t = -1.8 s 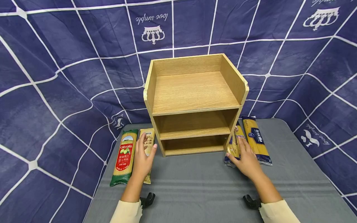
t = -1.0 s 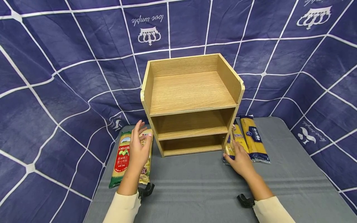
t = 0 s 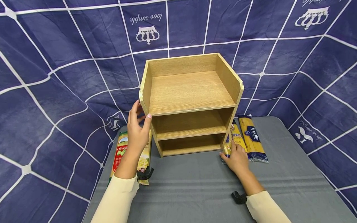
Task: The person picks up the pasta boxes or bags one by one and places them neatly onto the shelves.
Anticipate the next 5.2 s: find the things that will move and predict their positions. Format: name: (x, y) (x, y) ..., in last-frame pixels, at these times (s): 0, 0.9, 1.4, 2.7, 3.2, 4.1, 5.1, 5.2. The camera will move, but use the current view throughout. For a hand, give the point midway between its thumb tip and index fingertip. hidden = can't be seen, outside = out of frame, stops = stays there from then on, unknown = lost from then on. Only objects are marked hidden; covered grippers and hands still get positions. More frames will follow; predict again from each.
La Sicilia spaghetti bag with blue oval label: (229, 142) (229, 142) (229, 142) (237, 146) (235, 149) (234, 154) stops
left hand: (141, 107) (141, 96) stops
right hand: (227, 148) (227, 147) (230, 149) (244, 157) (241, 161) (236, 165) (239, 158) (239, 158)

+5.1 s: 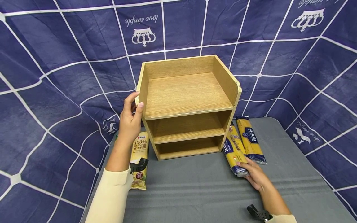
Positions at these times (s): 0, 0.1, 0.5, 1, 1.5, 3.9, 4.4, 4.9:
La Sicilia spaghetti bag with blue oval label: (234, 154) (234, 154) (236, 151) (240, 142) (242, 136) (247, 115) (250, 109) (250, 100)
right hand: (237, 161) (238, 161) (241, 160) (246, 154) (248, 148) (256, 126) (257, 122) (259, 113)

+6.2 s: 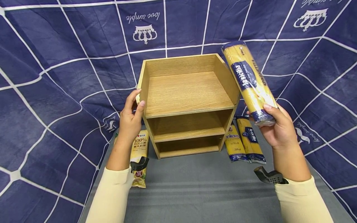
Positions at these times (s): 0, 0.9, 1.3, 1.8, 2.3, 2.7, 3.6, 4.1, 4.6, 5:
La Sicilia spaghetti bag with blue oval label: (249, 82) (233, 89) (227, 93) (222, 98) (221, 100) (221, 100) (221, 99) (220, 96) (218, 93) (217, 91)
right hand: (262, 100) (247, 105) (242, 108) (234, 110) (230, 110) (236, 111) (229, 118) (227, 114) (226, 110) (225, 106)

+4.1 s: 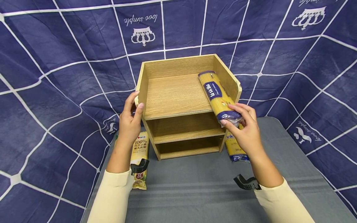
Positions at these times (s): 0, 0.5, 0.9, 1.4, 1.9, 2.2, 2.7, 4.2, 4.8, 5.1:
right hand: (225, 114) (225, 110) (223, 106) (223, 106) (226, 107) (230, 111) (236, 119) (236, 139) (237, 145) (237, 147)

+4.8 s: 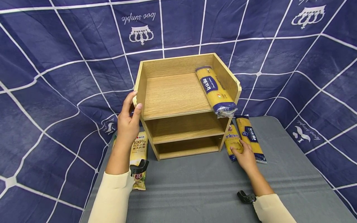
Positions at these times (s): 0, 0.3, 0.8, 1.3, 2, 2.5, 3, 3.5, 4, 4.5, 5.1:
right hand: (237, 145) (237, 146) (238, 148) (238, 149) (234, 155) (234, 155) (230, 157) (232, 153) (233, 154) stops

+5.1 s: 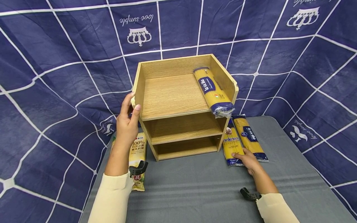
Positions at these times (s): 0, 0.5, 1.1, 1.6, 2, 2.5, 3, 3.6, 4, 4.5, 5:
yellow Ankara spaghetti bag: (232, 144) (232, 143) (233, 143) (233, 142) (234, 141) (235, 139) (236, 136) (238, 133) (238, 131) (239, 127) (240, 124)
right hand: (233, 154) (234, 152) (234, 152) (235, 151) (236, 150) (238, 147) (239, 144) (241, 142) (242, 139) (242, 136) (244, 133)

